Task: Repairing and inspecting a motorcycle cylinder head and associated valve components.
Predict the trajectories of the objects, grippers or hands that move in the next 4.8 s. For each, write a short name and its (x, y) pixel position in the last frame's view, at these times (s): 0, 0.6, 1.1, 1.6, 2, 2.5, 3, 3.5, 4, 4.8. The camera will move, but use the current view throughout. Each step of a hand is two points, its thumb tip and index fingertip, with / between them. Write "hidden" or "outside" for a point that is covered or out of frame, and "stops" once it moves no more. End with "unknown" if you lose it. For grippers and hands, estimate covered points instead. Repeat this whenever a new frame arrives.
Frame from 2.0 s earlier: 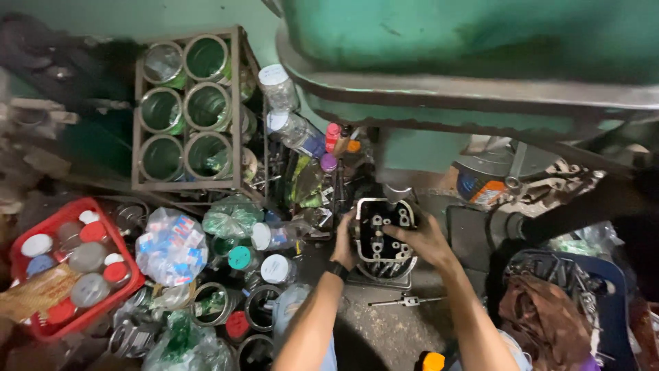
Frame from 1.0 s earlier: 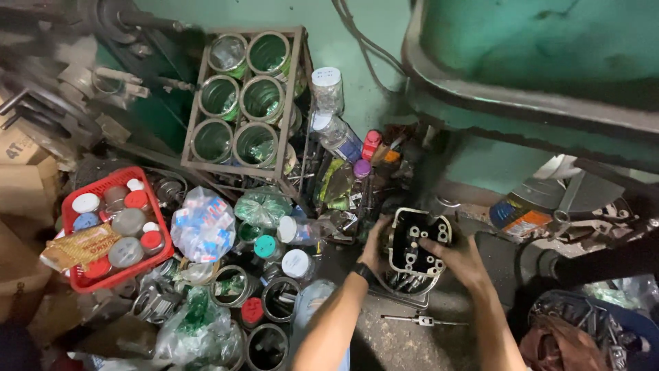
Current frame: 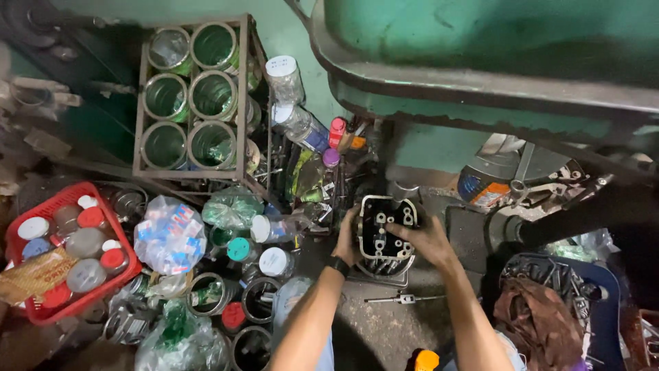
right hand: (389, 225)/(394, 209) (389, 225)/(396, 207) (389, 225)/(393, 206) (389, 226)/(394, 208) (390, 225)/(396, 206) (389, 226)/(395, 207) (388, 226)/(396, 205) (389, 226)/(395, 205) (389, 226)/(395, 205) (387, 229)/(401, 195)

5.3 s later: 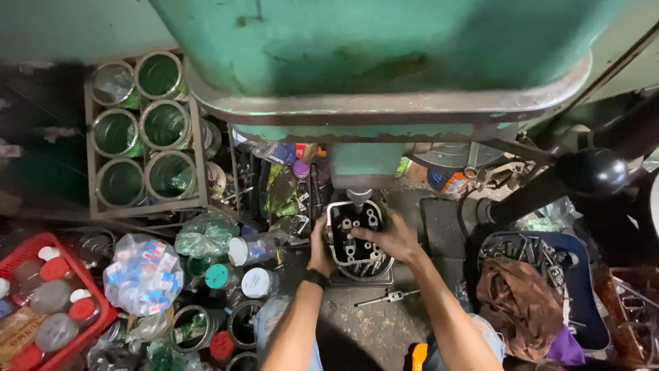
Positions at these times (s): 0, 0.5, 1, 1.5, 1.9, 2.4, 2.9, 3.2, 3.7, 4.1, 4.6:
motorcycle cylinder head: (357, 237) (357, 237) (347, 240) (350, 241) (345, 243) (337, 232) (370, 235) (372, 237) stops
left hand: (324, 216)/(343, 214) (313, 228)/(313, 220) (435, 162)/(434, 145) (429, 155)/(432, 144) (423, 154)/(423, 145) (446, 174)/(449, 154) (322, 215)/(332, 206) (335, 213)/(358, 212) (339, 214)/(363, 213) stops
right hand: (353, 234)/(361, 203) (354, 234)/(363, 202) (353, 239)/(354, 220) (355, 243)/(356, 217) (351, 242)/(355, 216) (356, 239)/(362, 215) (371, 228)/(376, 205) (371, 232)/(375, 211) (372, 231)/(376, 210) (373, 234)/(378, 216) (375, 233)/(378, 215)

